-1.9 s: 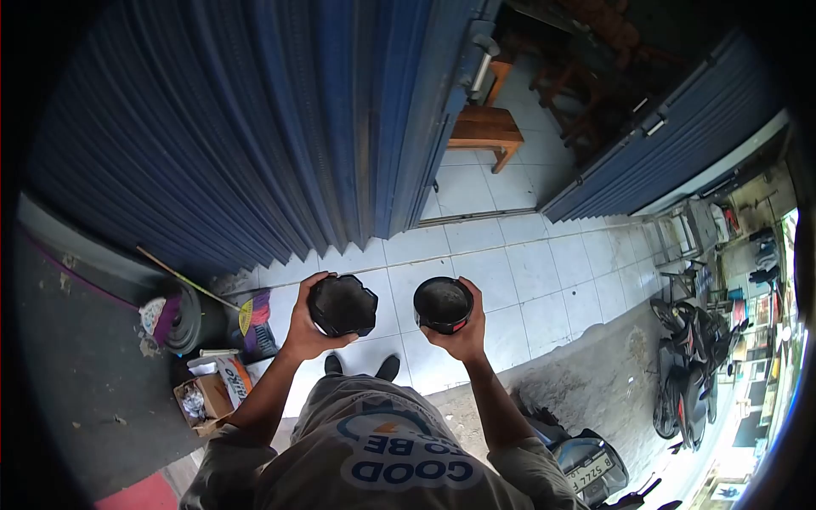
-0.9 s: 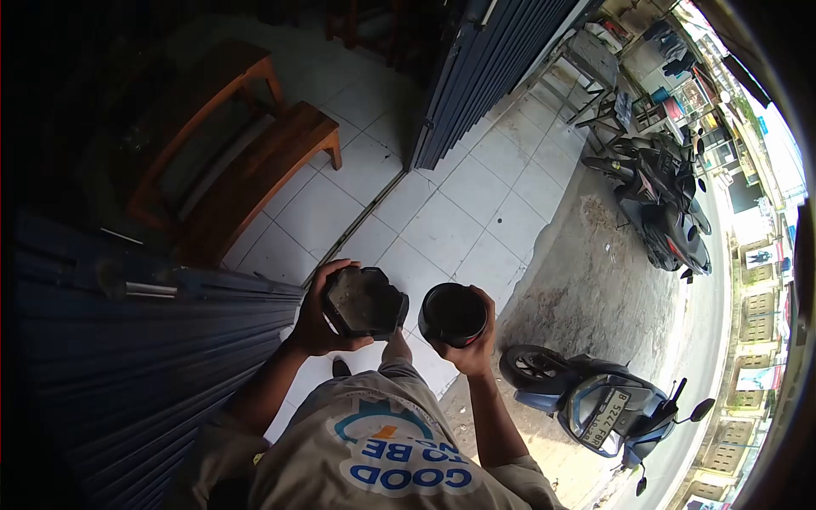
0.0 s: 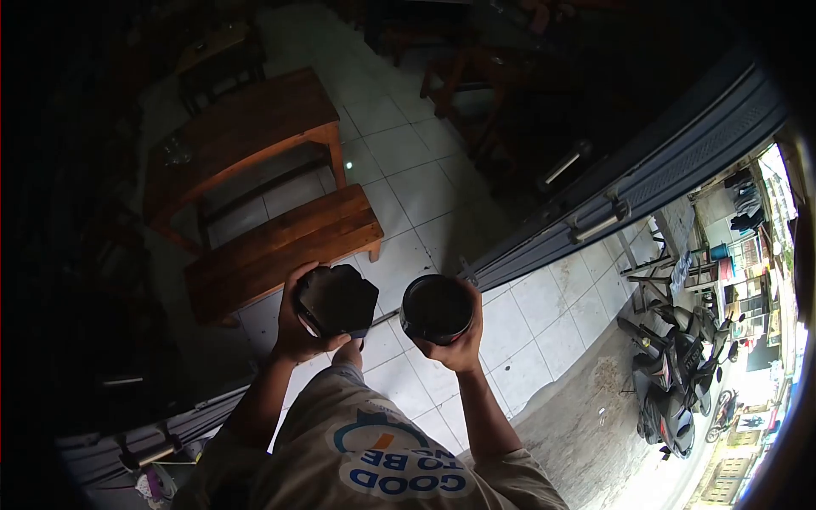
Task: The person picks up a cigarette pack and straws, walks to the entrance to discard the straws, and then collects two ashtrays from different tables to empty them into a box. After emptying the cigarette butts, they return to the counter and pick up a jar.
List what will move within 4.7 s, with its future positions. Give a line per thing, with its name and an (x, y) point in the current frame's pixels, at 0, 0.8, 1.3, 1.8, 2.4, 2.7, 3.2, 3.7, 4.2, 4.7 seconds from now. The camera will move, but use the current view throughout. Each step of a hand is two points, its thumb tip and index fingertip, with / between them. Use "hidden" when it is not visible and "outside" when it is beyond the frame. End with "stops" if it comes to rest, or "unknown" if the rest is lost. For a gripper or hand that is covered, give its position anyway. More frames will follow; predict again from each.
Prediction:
empty black hexagonal ashtray: (335, 302) (438, 101) (482, 83) (468, 41) (426, 7) outside outside outside outside outside
round black ashtray: (436, 309) (507, 133) (516, 133) (508, 84) (468, 23) (441, 3) outside outside outside outside
left hand: (349, 338)/(316, 264) (442, 121)/(427, 79) (487, 98)/(476, 66) (466, 49)/(468, 33) (429, 11)/(420, 1) (412, 2)/outside outside outside outside outside/(237, 4)
right hand: (415, 340)/(455, 281) (490, 145)/(520, 123) (498, 139)/(529, 125) (491, 84)/(522, 83) (458, 25)/(475, 21) (438, 8)/outside unknown

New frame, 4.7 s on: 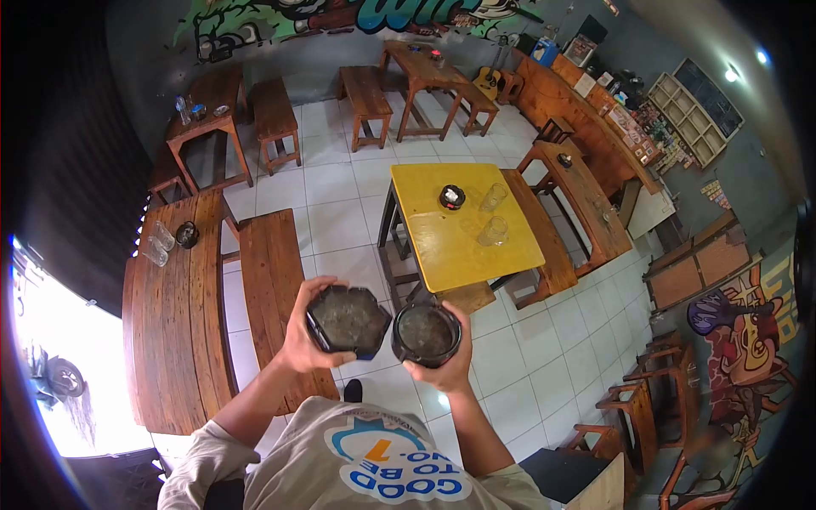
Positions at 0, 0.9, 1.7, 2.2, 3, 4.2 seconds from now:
empty black hexagonal ashtray: (348, 321) (339, 182) (306, 92) (332, 58) (403, 40) (493, 49)
round black ashtray: (426, 334) (402, 177) (356, 96) (378, 72) (429, 60) (508, 62)
left hand: (351, 355)/(333, 278) (352, 199)/(319, 165) (307, 101)/(299, 83) (333, 64)/(325, 52) (397, 42)/(406, 38) (489, 50)/(495, 48)
right hand: (408, 361)/(445, 305) (395, 199)/(408, 158) (345, 107)/(366, 88) (369, 79)/(386, 67) (416, 61)/(440, 60) (499, 62)/(516, 63)

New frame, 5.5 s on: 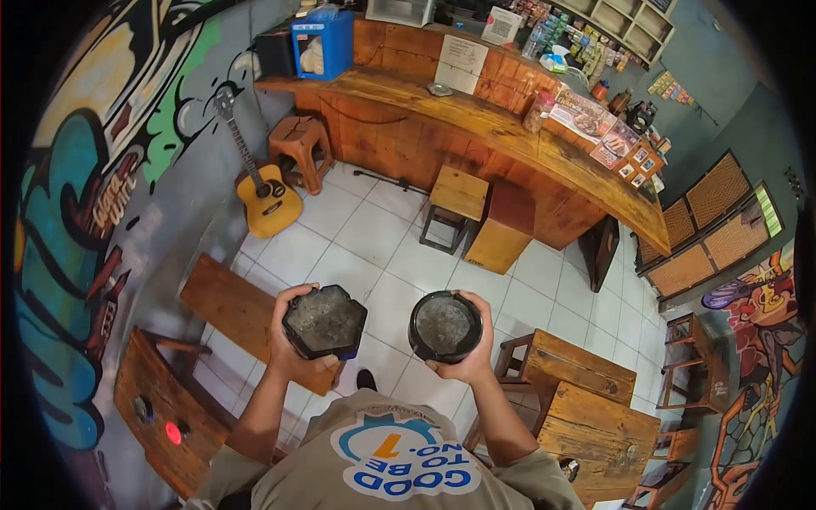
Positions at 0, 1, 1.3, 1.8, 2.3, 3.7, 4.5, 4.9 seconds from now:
empty black hexagonal ashtray: (324, 323) (372, 131) (336, 116) (339, 77) (374, 82) (384, 82) stops
round black ashtray: (445, 326) (436, 134) (402, 115) (391, 87) (408, 77) stops
clear jar with pink lid: (538, 111) (538, 111) (538, 111) (538, 111) (538, 111) (538, 111) (475, 58) (462, 9)
left hand: (336, 354)/(307, 288) (384, 149)/(359, 121) (347, 129)/(323, 112) (346, 87)/(331, 71) (383, 91)/(366, 78) (396, 111)/(394, 95) (436, 97)/(431, 88) (384, 112)/(374, 104)
right hand: (429, 360)/(460, 293) (431, 149)/(443, 118) (396, 126)/(407, 102) (382, 93)/(400, 79) (399, 81)/(418, 70) (511, 129)/(536, 136) (464, 70)/(479, 63) (448, 19)/(463, 16)

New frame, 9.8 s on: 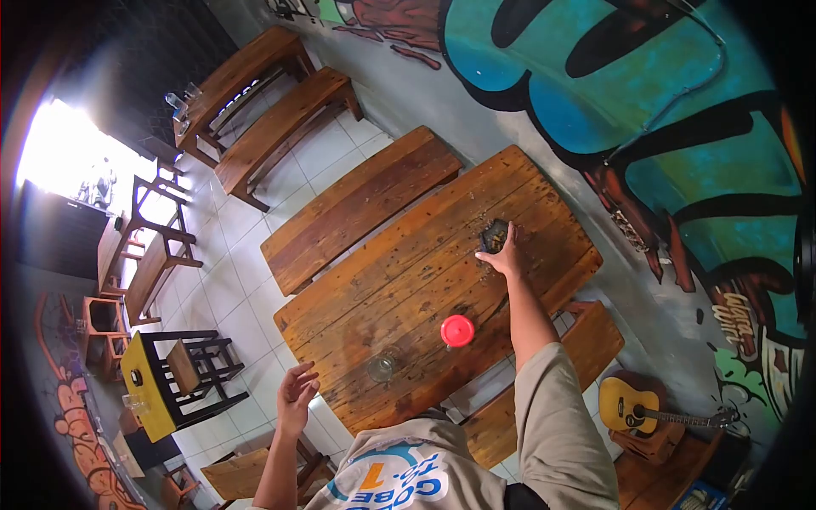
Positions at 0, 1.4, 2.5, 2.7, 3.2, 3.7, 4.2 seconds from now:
black hexagonal ashtray with cigarette butts: (496, 237) (204, 397) (152, 273) (143, 260) (130, 219) (153, 160) (152, 136)
left hand: (316, 382)/(309, 366) (212, 438)/(207, 426) (164, 332)/(165, 324) (157, 322)/(160, 317) (130, 249)/(133, 244) (144, 191)/(147, 188) (162, 147)/(160, 145)
right hand: (476, 253)/(513, 219) (218, 413)/(196, 367) (163, 289)/(149, 250) (151, 274)/(142, 239) (136, 233)/(132, 199) (156, 174)/(157, 145) (155, 149)/(159, 122)

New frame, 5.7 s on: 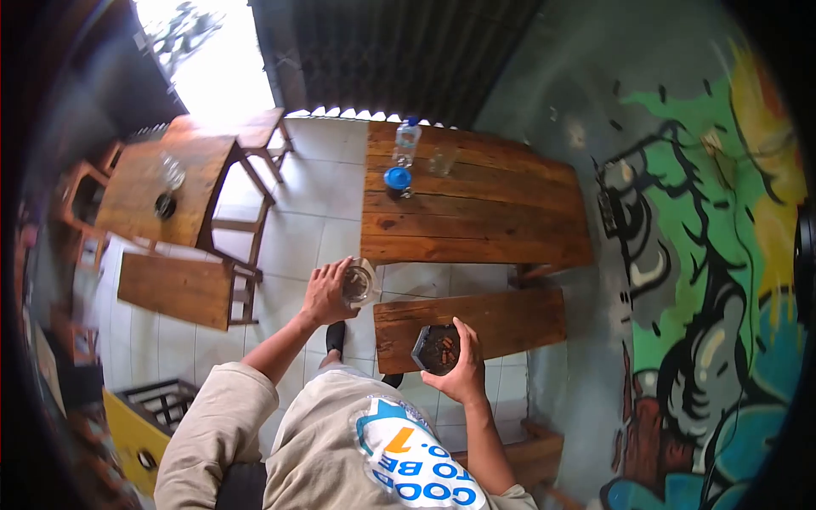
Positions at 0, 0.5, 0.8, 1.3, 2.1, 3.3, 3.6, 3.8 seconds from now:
black hexagonal ashtray with cigarette butts: (437, 349) (356, 377) (248, 420) (169, 397) (102, 363) (52, 316) (48, 325) (42, 319)
clear glass ashtray: (358, 283) (284, 370) (211, 440) (160, 471) (101, 411) (50, 348) (46, 355) hidden
left hand: (354, 307)/(346, 256) (302, 392)/(259, 352) (237, 456)/(190, 425) (184, 479)/(145, 462) (115, 412)/(94, 411) (57, 349)/(48, 353) (52, 355)/(44, 359) unknown
right hand: (425, 371)/(456, 319) (365, 399)/(347, 346) (267, 434)/(226, 392) unknown

